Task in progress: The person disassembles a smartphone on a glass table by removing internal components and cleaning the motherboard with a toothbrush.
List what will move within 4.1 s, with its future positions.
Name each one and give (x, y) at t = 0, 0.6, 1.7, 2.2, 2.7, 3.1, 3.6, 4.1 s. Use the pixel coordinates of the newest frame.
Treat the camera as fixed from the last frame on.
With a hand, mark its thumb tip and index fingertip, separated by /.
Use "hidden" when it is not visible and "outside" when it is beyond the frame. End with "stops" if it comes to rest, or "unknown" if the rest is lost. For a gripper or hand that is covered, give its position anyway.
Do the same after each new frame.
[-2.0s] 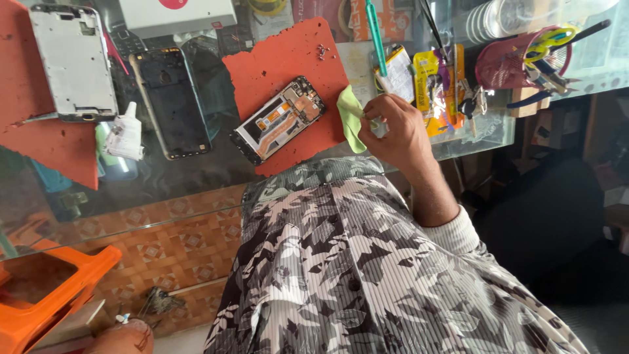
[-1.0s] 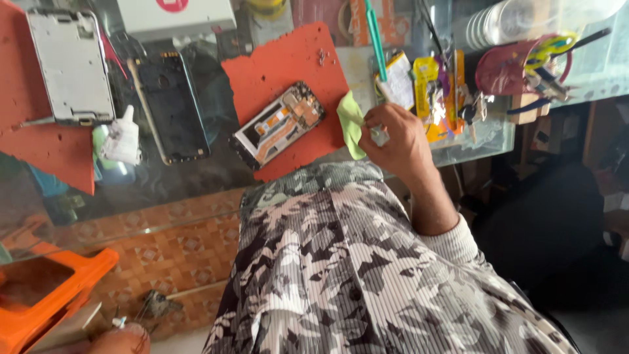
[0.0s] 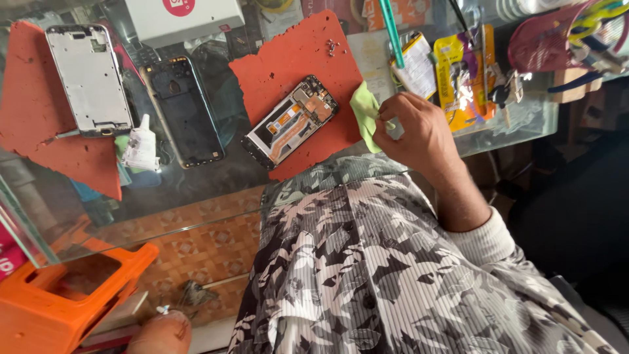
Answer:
light green cloth: (366, 114) (366, 114) (354, 107) (381, 88) (353, 110) (340, 105) (341, 112) (350, 96)
left hand: (183, 319)/(167, 308) (177, 322)/(156, 311) (364, 149)/(320, 90) (336, 132)/(325, 110) (331, 124)/(333, 123) (327, 128)/(328, 124) (323, 120)/(332, 135) (315, 118)/(315, 98)
right hand: (377, 123)/(388, 117) (379, 123)/(388, 115) (394, 90)/(395, 80) (401, 91)/(405, 69) (377, 124)/(369, 92) (349, 131)/(359, 89) (356, 119)/(355, 107) (394, 75)/(397, 48)

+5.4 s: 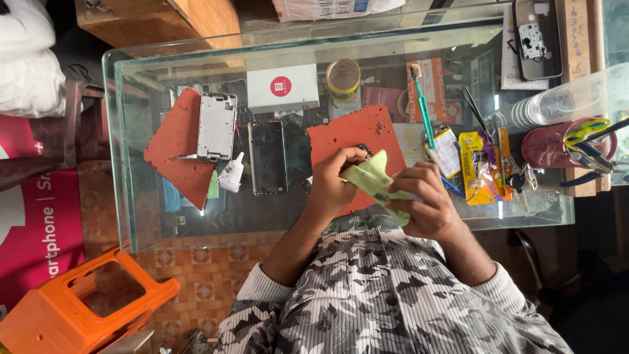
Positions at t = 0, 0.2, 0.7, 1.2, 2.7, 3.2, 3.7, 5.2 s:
light green cloth: (374, 181) (365, 171) (391, 179) (389, 185) (388, 188) (380, 175) (380, 167) (377, 175)
opened smartphone with exposed motherboard: (344, 171) (344, 171) (344, 171) (344, 171) (344, 171) (344, 171) (345, 172) (351, 198)
left hand: (361, 170)/(365, 154) (367, 173)/(368, 158) (370, 191)/(384, 177) (381, 177)/(381, 172) (369, 180)/(376, 185) (365, 179)/(357, 167) (364, 181)/(345, 153) (360, 173)/(362, 174)
right hand: (392, 206)/(386, 201) (407, 210)/(394, 194) (407, 163)/(407, 158) (398, 171)/(398, 158) (385, 192)/(377, 181) (374, 175)/(373, 168) (374, 168)/(374, 159) (369, 172)/(371, 166)

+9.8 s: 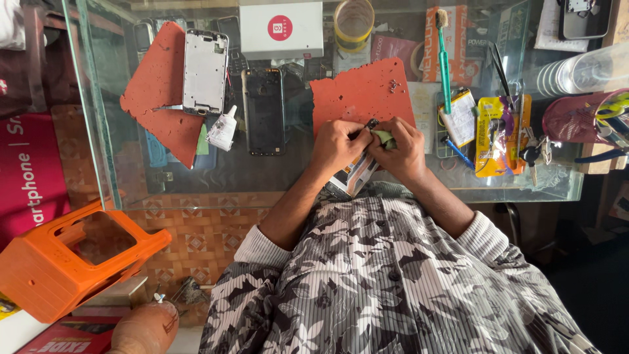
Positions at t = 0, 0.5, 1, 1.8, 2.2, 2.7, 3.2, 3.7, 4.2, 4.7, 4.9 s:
light green cloth: (383, 138) (383, 134) (399, 134) (394, 135) (394, 134) (391, 133) (394, 132) (521, 73) (479, 45) (475, 51) (475, 51)
opened smartphone with exposed motherboard: (356, 164) (356, 163) (358, 162) (358, 163) (358, 163) (358, 164) (359, 168) (361, 125) (361, 118) stops
left hand: (369, 130)/(366, 138) (368, 129)/(365, 135) (369, 129)/(367, 132) (369, 129)/(366, 134) (368, 129)/(364, 135) (369, 130)/(367, 134) (369, 131)/(366, 135) (334, 113)/(338, 113) (338, 114)/(338, 109) stops
right hand: (374, 136)/(379, 128) (374, 133)/(381, 126) (391, 131)/(398, 125) (385, 132)/(391, 126) (385, 132)/(392, 126) (382, 130)/(389, 124) (386, 126)/(391, 122) (515, 62)/(524, 55) (483, 72)/(492, 53) (444, 126)/(473, 89) (451, 119)/(479, 92)

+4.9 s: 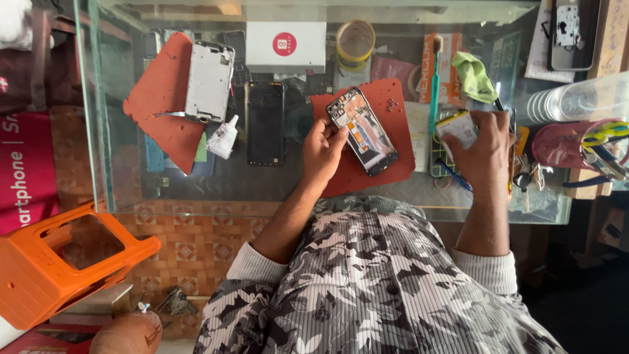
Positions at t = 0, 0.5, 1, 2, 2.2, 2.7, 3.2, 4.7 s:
opened smartphone with exposed motherboard: (362, 132) (353, 129) (355, 117) (357, 120) (356, 119) (354, 117) (354, 121) (366, 143)
white phone battery with yellow edges: (456, 130) (467, 127) (367, 137) (362, 136) (361, 136) (359, 134) (358, 134) (367, 157)
left hand: (345, 130)/(342, 120) (334, 123)/(339, 113) (350, 140)/(337, 105) (356, 137)/(338, 103) (355, 137)/(337, 102) (353, 137)/(336, 102) (352, 137)/(338, 104) (364, 143)/(363, 134)
right hand: (448, 139)/(475, 115) (480, 115)/(494, 108) (374, 147)/(383, 122) (370, 149)/(376, 117) (371, 144)/(379, 120) (372, 156)/(377, 122) (374, 148)/(378, 116) (381, 129)/(380, 125)

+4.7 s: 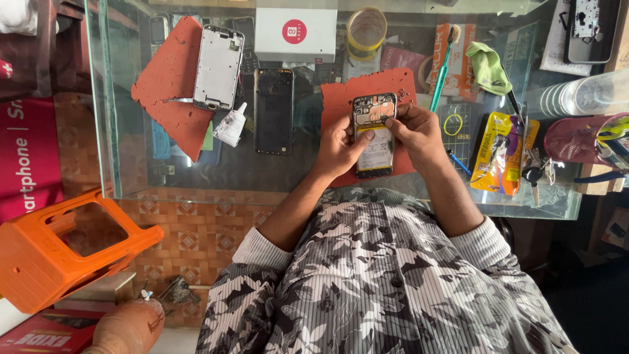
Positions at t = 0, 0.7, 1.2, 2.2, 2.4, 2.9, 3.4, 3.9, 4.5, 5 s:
opened smartphone with exposed motherboard: (374, 135) (377, 131) (383, 130) (384, 132) (385, 131) (386, 132) (385, 132) (386, 127) (389, 96) (379, 115)
white phone battery with yellow edges: (374, 148) (375, 146) (381, 145) (383, 148) (383, 147) (384, 147) (384, 147) (384, 143) (391, 107) hidden
left hand: (372, 135)/(371, 125) (377, 131)/(372, 119) (382, 130)/(383, 112) (381, 132)/(386, 111) (383, 132)/(386, 112) (386, 130)/(390, 107) (385, 131)/(389, 108) (385, 122)/(391, 98) (378, 78)/(384, 66) (383, 83)/(383, 82)
right hand: (389, 121)/(389, 117) (391, 116)/(389, 113) (396, 116)/(394, 109) (399, 118)/(398, 113) (402, 115)/(397, 112) (399, 116)/(395, 112) (398, 117)/(393, 113) (398, 110)/(394, 110) (392, 130)/(398, 92) (393, 142)/(395, 112)

